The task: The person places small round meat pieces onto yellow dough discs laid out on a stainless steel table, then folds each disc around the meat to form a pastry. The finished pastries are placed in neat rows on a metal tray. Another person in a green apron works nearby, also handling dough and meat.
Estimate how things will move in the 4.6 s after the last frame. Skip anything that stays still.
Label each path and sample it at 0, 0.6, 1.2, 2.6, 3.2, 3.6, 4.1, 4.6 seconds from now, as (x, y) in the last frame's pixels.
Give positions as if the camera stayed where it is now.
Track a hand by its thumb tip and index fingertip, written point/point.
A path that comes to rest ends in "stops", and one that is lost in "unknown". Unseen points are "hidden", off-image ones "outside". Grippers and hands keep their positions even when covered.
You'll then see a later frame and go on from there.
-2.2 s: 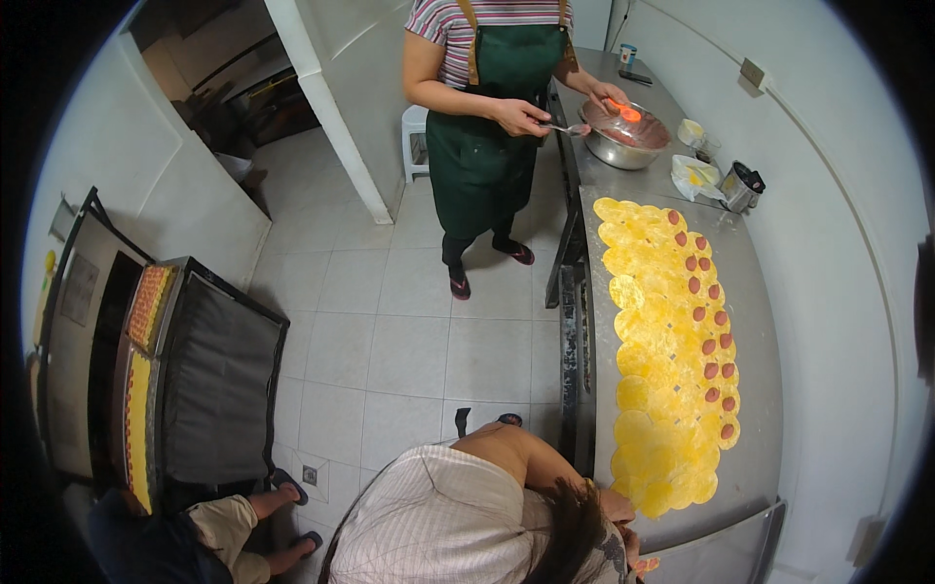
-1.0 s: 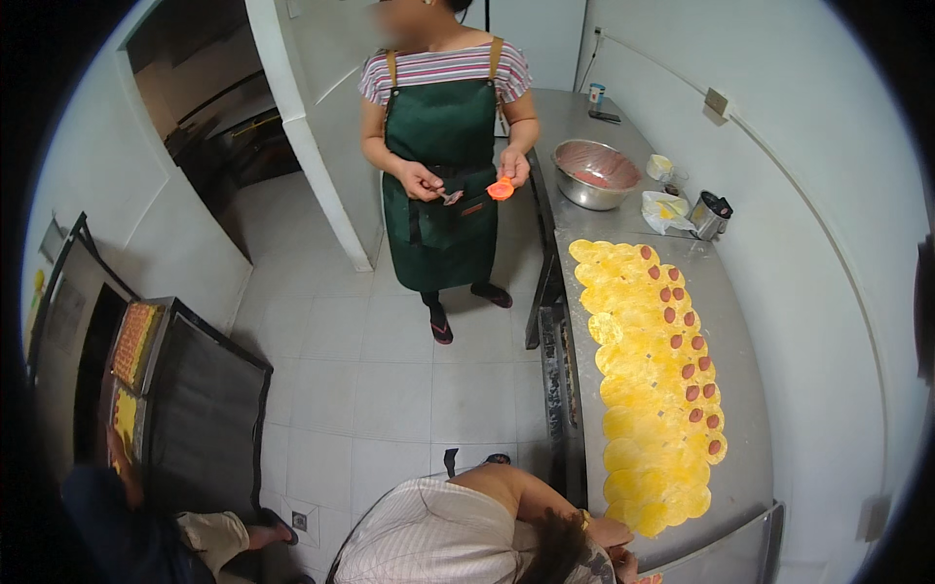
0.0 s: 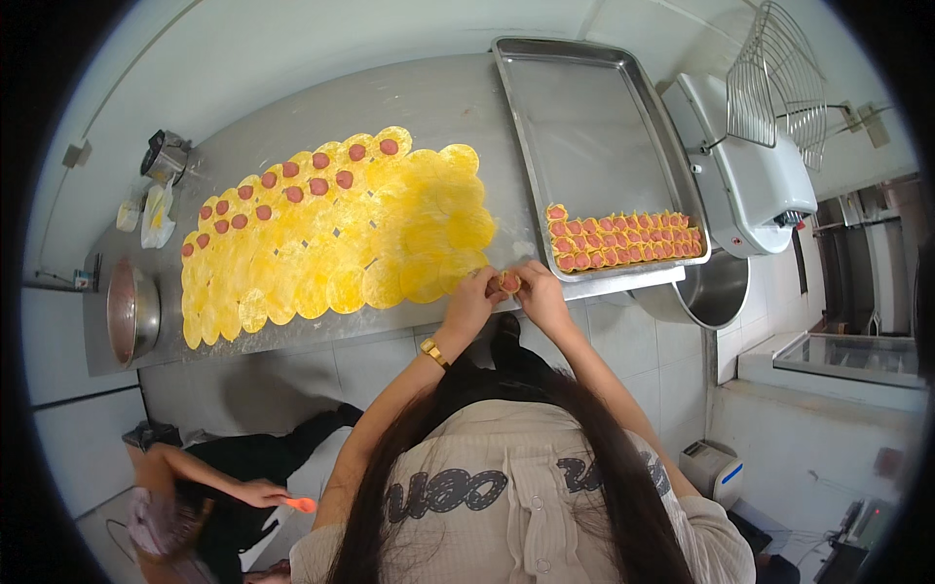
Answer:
yellow meat-filled dumpling: (508, 282) (506, 283) (509, 281) (516, 281) (674, 202) (653, 190) (659, 191) (665, 192)
left hand: (503, 297)/(497, 276) (502, 295)/(496, 278) (504, 293)/(496, 276) (502, 266)/(515, 265) (570, 251)/(572, 248) (536, 295)/(536, 290) (562, 235)/(564, 226) (553, 228)/(557, 230)
right hand: (518, 292)/(511, 273) (517, 289)/(509, 270) (520, 291)/(510, 269) (521, 289)/(513, 267) (676, 207)/(671, 197) (657, 193)/(650, 186) (642, 196)/(629, 179) (584, 231)/(566, 227)

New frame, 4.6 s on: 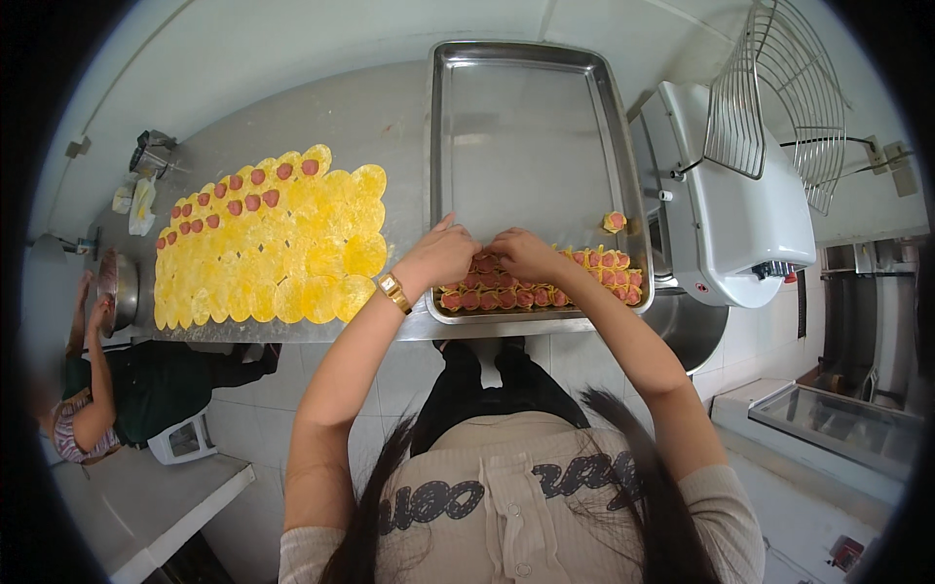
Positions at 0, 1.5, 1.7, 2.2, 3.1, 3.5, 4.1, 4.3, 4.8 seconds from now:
yellow meat-filled dumpling: (614, 222) (614, 222) (614, 222) (612, 221) (618, 259) (620, 259) (623, 257) (623, 257) (618, 242)
left hand: (460, 257)/(469, 258) (574, 250)/(584, 248) (576, 252)/(586, 249) (568, 247)/(579, 241) (463, 299)/(475, 280) (460, 303)/(473, 282) (458, 307)/(469, 288) (455, 311)/(464, 292) (449, 322)/(455, 302)
right hand: (505, 260)/(488, 253) (610, 251)/(605, 250) (610, 253)/(604, 250) (621, 234)/(614, 212) (631, 260)/(614, 250) (636, 275)/(620, 252) (634, 265)/(615, 251) (633, 264)/(616, 251) (635, 243)/(612, 236)

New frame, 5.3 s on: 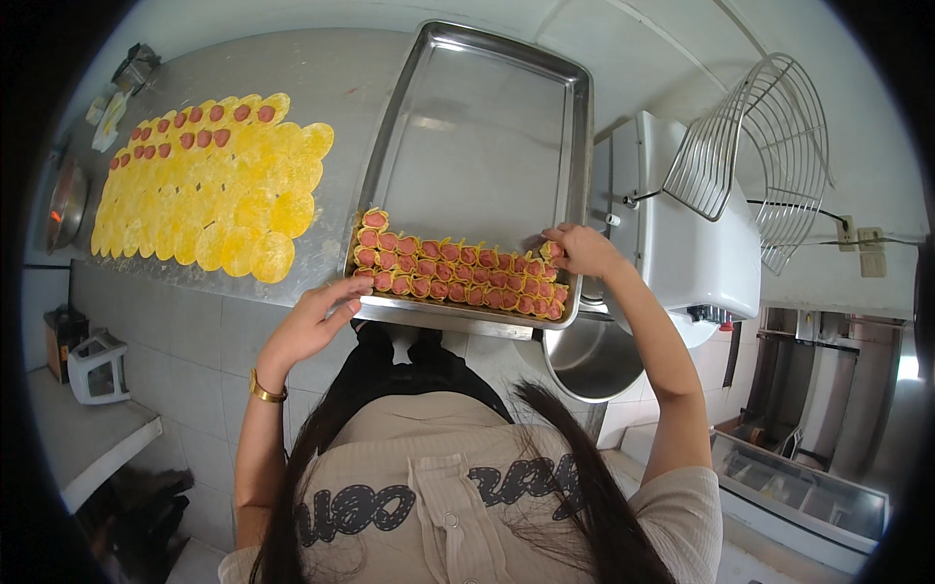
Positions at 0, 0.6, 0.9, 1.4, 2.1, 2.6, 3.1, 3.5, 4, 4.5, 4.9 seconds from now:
yellow meat-filled dumpling: (551, 251) (554, 265) (553, 267) (555, 259) (562, 252) (558, 265) (554, 271) (557, 266) (559, 273) stops
left hand: (359, 303)/(369, 283) (362, 303)/(371, 282) (367, 299)/(379, 277) (457, 275)/(467, 260) (544, 281)/(537, 280) (538, 287)/(537, 280) (538, 289)/(538, 281) (519, 279)/(531, 268) (323, 273)/(337, 256) (301, 300)/(309, 285) (297, 322)/(301, 311)
right hand: (564, 258)/(545, 239) (565, 271)/(552, 261) (564, 276)/(555, 264) (563, 267)/(556, 254) (565, 259)/(561, 247) (559, 269)/(555, 259) (557, 283)/(549, 269) (559, 275)/(547, 265) (567, 276)/(551, 269) (574, 273)/(549, 258) (563, 273)/(531, 259)

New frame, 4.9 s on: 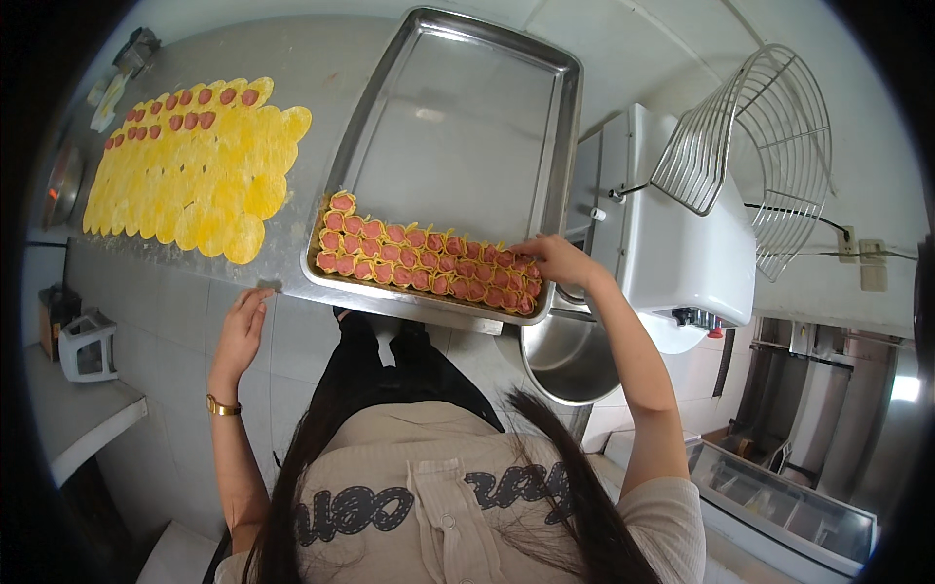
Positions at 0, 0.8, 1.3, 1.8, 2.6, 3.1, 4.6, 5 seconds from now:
yellow dough disc with meat: (253, 95) (253, 95) (253, 95) (253, 95) (253, 95) (253, 95) (251, 187) (237, 242)
left hand: (262, 304)/(269, 293) (259, 354)/(262, 345) (267, 347)/(269, 338) (258, 381)/(259, 373) (248, 370)/(248, 363) (160, 284)/(161, 272) (224, 182)/(242, 176) (214, 245)/(228, 235)
right hand: (540, 266)/(507, 250) (532, 242)/(505, 223) (483, 198)/(465, 185) (367, 206)/(348, 194) (370, 182)/(353, 177) (299, 97)/(307, 91) (326, 192)/(320, 181) (546, 269)/(527, 253)

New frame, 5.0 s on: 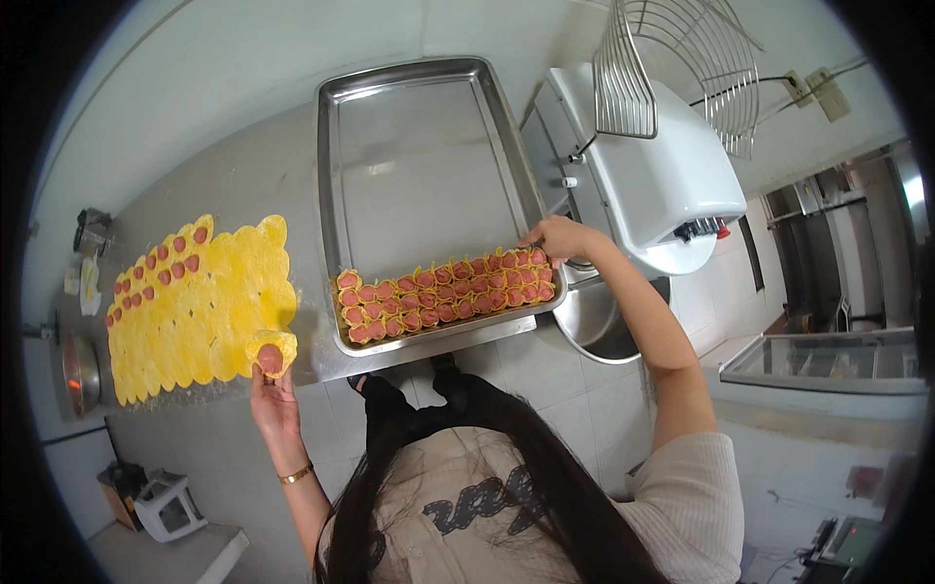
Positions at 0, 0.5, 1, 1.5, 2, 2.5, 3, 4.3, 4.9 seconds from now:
yellow dough disc with meat: (270, 355) (282, 368) (291, 375) (309, 373) (320, 370) (321, 357) (310, 352) (341, 363) (337, 357)
left hand: (251, 366)/(260, 352) (263, 380)/(270, 364) (273, 388)/(280, 372) (284, 388)/(291, 372) (288, 380)/(300, 374) (292, 370)/(295, 358) (282, 365)/(284, 358) (326, 379)/(316, 370) (332, 372)/(319, 362)
right hand: (547, 253)/(525, 247) (546, 239)/(520, 240) (532, 243)/(509, 246) (494, 237)/(479, 236) (317, 350)/(316, 353) (322, 349)/(319, 345) (308, 352)/(307, 342) (347, 370)/(331, 349) (345, 360)/(329, 346)

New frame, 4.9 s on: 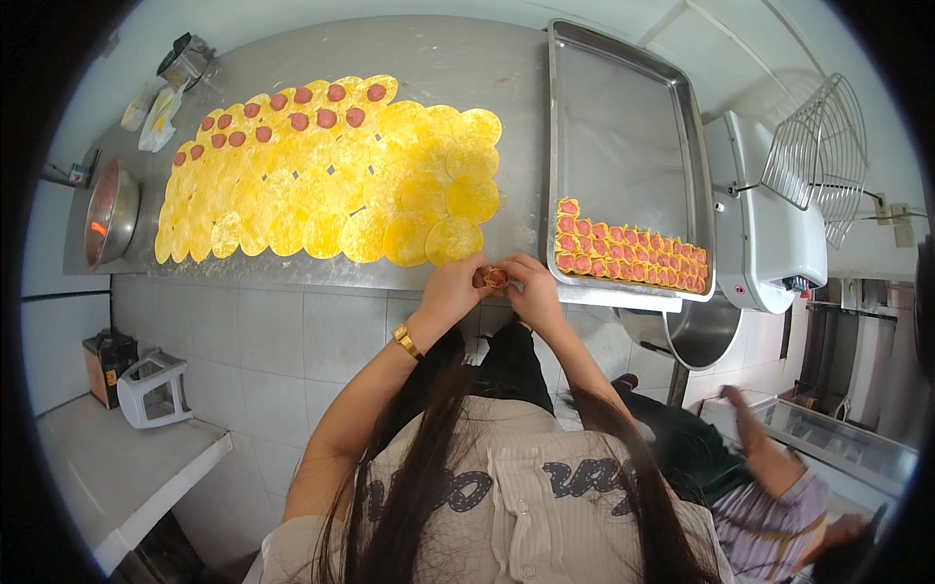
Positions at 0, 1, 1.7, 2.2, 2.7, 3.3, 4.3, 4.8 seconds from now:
yellow dough disc with meat: (492, 277) (500, 271) (498, 271) (584, 209) (581, 212) (567, 211) (570, 212) hidden
left hand: (494, 290)/(481, 276) (490, 286)/(487, 268) (486, 279)/(486, 258) (460, 279)/(450, 260) (420, 325)/(410, 311) (442, 346)/(432, 335) (413, 359)/(402, 348) (334, 384)/(325, 376)
right hand: (509, 282)/(501, 263) (512, 280)/(505, 255) (508, 277)/(502, 253) (578, 225)/(581, 202) (580, 218)/(572, 203) (576, 218)/(566, 210) (585, 209)/(563, 198) (429, 90)/(430, 85)

